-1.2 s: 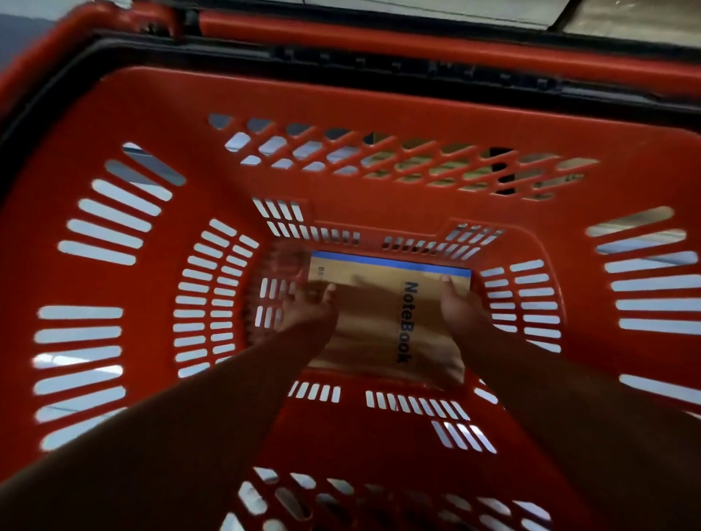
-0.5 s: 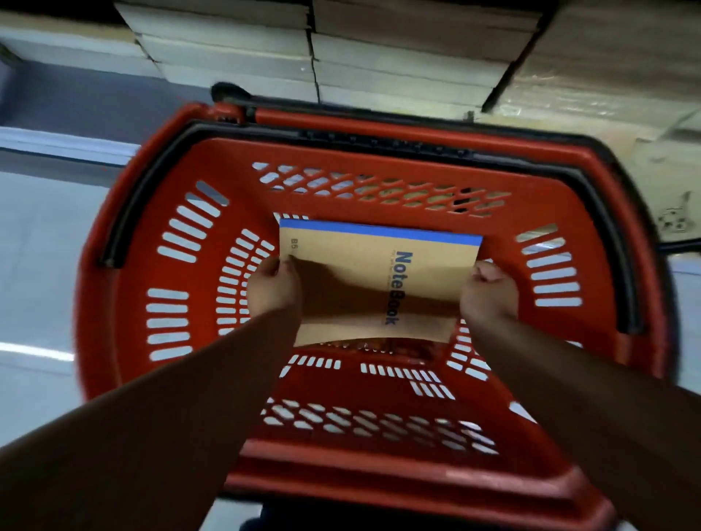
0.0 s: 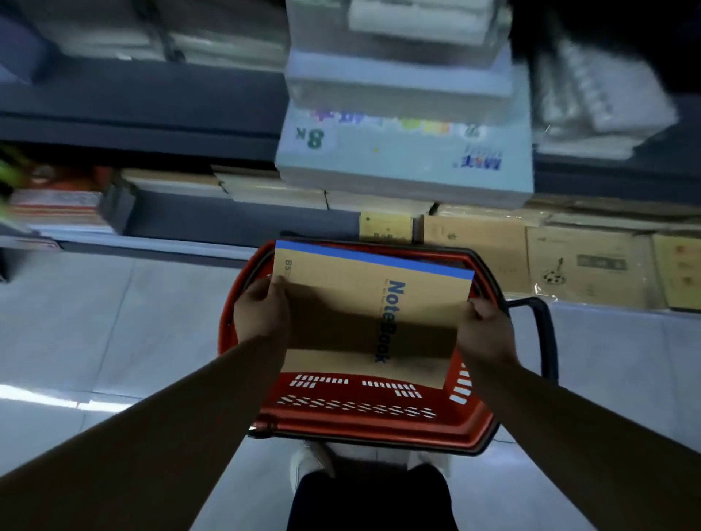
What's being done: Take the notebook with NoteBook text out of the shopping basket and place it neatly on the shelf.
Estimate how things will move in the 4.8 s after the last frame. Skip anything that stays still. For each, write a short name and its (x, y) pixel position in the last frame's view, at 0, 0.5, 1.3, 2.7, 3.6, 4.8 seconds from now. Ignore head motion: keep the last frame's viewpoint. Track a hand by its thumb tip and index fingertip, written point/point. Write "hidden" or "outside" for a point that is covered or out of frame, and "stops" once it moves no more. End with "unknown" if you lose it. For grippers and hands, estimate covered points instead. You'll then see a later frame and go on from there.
brown NoteBook notebook with blue spine: (370, 314) (386, 224) hidden hidden hidden hidden
left hand: (276, 274)/(287, 275) (125, 100)/(157, 115) unknown
right hand: (468, 302)/(456, 302) (643, 220)/(626, 210) unknown

